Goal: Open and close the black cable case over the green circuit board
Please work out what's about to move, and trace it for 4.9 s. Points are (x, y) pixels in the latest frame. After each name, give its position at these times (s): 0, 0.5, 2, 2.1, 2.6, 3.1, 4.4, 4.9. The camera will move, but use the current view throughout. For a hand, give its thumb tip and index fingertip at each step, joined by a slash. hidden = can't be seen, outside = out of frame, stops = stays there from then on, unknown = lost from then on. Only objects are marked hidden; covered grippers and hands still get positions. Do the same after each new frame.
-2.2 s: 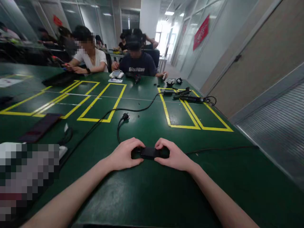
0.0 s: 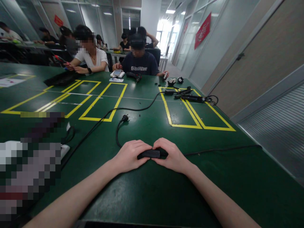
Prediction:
black cable case lid: (152, 153) (152, 153) (195, 116) (200, 114) (208, 125) hidden (213, 125) (216, 124)
black cable case base: (152, 156) (152, 156) (195, 118) (200, 116) (207, 127) hidden (212, 127) (211, 129)
left hand: (149, 157)/(152, 150) (147, 157)/(152, 152) (144, 150)/(151, 148) (145, 150)/(150, 149) (147, 152)/(151, 151) (148, 154)/(152, 153) (146, 153)/(151, 153) (145, 154)/(148, 154)
right hand: (153, 156)/(154, 153) (154, 156)/(155, 153) (199, 117)/(189, 122) (205, 114)/(196, 120) (211, 124)/(207, 131) unknown

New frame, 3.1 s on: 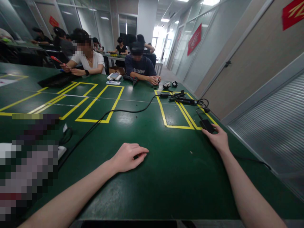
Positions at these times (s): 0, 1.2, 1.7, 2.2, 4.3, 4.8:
black cable case lid: hidden (205, 126) (208, 126) (208, 129) (202, 128) (194, 129)
black cable case base: hidden (204, 128) (203, 130) (204, 132) (205, 131) (197, 132)
green circuit board with black power cable: hidden hidden (202, 128) (203, 129) (210, 128) (201, 129)

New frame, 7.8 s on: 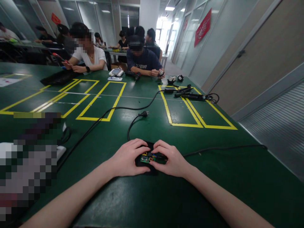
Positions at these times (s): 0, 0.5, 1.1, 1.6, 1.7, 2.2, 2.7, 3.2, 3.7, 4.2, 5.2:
black cable case base: (149, 170) (149, 170) (149, 170) (149, 170) (149, 170) (149, 170) (149, 170) (150, 163) stops
green circuit board with black power cable: (148, 158) (148, 157) (148, 154) (147, 151) (147, 151) (150, 157) (148, 159) (148, 158) (148, 157) (149, 158) (149, 159)
left hand: (149, 170)/(151, 153) (148, 163)/(151, 150) (141, 152)/(143, 149) (137, 145)/(143, 143) (138, 143)/(141, 143) (139, 144)/(128, 154) (140, 147)/(130, 157) (142, 146)/(134, 155) (141, 146)/(135, 154) (142, 146)/(136, 155) (144, 148)/(138, 155)
right hand: (151, 162)/(151, 156) (152, 158)/(150, 153) (152, 157)/(148, 150) (152, 152)/(148, 142) (154, 149)/(152, 144) (157, 153)/(158, 156) (154, 156)/(157, 160) (155, 154)/(157, 157) (156, 150)/(160, 159) (157, 150)/(165, 159) (156, 153)/(161, 160)

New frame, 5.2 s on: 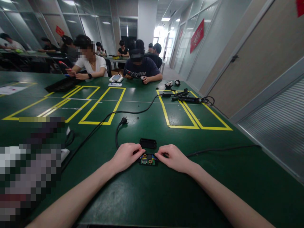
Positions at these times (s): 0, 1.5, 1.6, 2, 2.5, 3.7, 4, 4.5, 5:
black cable case lid: (148, 143) (148, 146) (148, 147) (148, 149) (149, 150) (149, 159) stops
left hand: (144, 150)/(138, 157) (142, 148)/(141, 153) (142, 149)/(140, 152) (140, 147)/(140, 146) (141, 149)/(142, 147) (148, 168)/(149, 158) (147, 164)/(149, 155) (143, 163)/(147, 156) (144, 163)/(147, 158)
right hand: (155, 155)/(160, 162) (155, 151)/(152, 151) (155, 152)/(153, 152) (156, 153)/(151, 149) (156, 154)/(148, 145) (155, 169)/(150, 160) (153, 166)/(148, 157) (152, 165)/(150, 157) (152, 164)/(153, 160)

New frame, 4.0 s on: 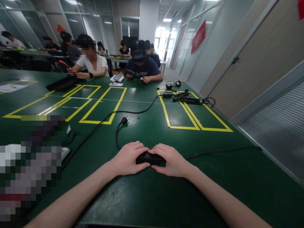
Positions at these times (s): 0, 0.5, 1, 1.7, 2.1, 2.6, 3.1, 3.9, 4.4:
left hand: (148, 165)/(149, 155) (143, 163)/(147, 157) (144, 163)/(147, 158) (145, 165)/(147, 161) (146, 165)/(147, 162) (147, 165)/(148, 159) (149, 163)/(151, 155) (147, 161)/(152, 151) (145, 160)/(152, 147)
right hand: (153, 166)/(149, 157) (152, 166)/(150, 157) (152, 165)/(153, 160) (152, 167)/(155, 163) (151, 167)/(155, 164) (149, 167)/(151, 160) (150, 165)/(151, 159) (151, 163)/(150, 155) (155, 161)/(150, 155)

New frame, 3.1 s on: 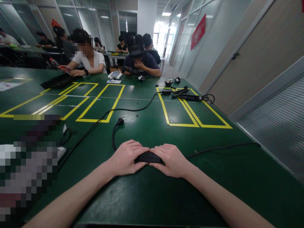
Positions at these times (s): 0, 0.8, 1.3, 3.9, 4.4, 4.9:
black cable case lid: (149, 156) (149, 155) (148, 155) hidden hidden (219, 128)
black cable case base: (149, 161) (149, 159) (148, 160) hidden hidden (217, 131)
left hand: (148, 161)/(150, 153) (146, 159)/(151, 149) (144, 158)/(151, 145) (148, 159)/(152, 157) (149, 160)/(152, 158) (149, 160)/(150, 159)
right hand: (148, 163)/(150, 157) (150, 162)/(149, 153) (154, 158)/(149, 153) unknown

